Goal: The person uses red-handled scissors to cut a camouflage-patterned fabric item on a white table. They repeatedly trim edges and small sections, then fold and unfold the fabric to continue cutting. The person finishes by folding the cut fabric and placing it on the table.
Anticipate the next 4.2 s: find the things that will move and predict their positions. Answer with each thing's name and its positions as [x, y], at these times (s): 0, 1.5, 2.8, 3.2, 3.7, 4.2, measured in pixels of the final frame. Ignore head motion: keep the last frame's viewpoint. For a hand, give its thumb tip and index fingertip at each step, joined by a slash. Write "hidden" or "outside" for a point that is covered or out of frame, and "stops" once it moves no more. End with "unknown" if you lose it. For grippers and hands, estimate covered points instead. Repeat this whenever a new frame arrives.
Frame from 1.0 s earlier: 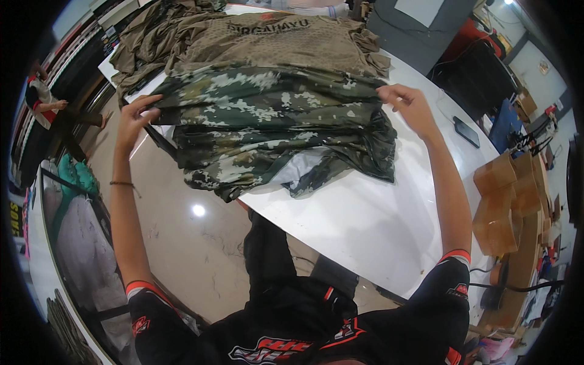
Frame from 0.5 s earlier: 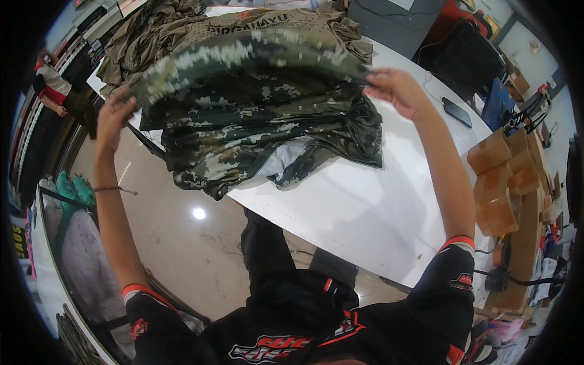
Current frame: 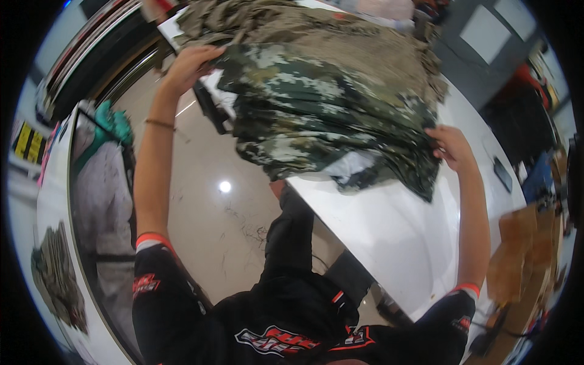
camouflage and tan printed shirt: [324, 91] [327, 91] [342, 83] stops
left hand: [221, 50]/[220, 58] [215, 55]/[213, 63] [219, 74]/[214, 82] stops
right hand: [429, 131]/[433, 135] [450, 120]/[451, 126] [425, 120]/[424, 124] [421, 118]/[424, 124] [443, 99]/[445, 107] [438, 104]/[437, 107]

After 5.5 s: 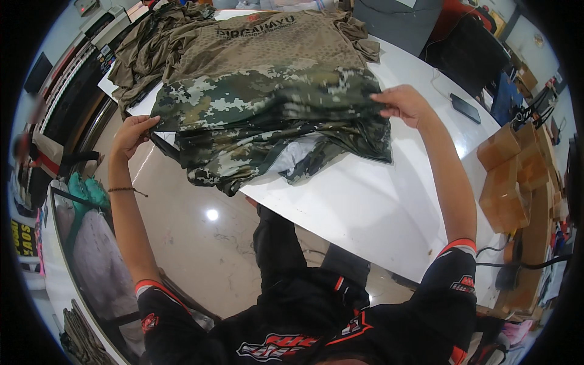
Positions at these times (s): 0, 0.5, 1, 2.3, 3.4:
camouflage and tan printed shirt: [265, 80] [251, 83] [255, 87] [248, 80] [264, 81]
left hand: [157, 116]/[152, 127] [148, 79]/[150, 83] [169, 101]/[171, 105] [148, 89]/[153, 97] [158, 107]/[157, 119]
right hand: [375, 94]/[376, 98] [390, 72]/[390, 74] [389, 77]/[393, 84] [397, 58]/[396, 64] [360, 92]/[363, 97]

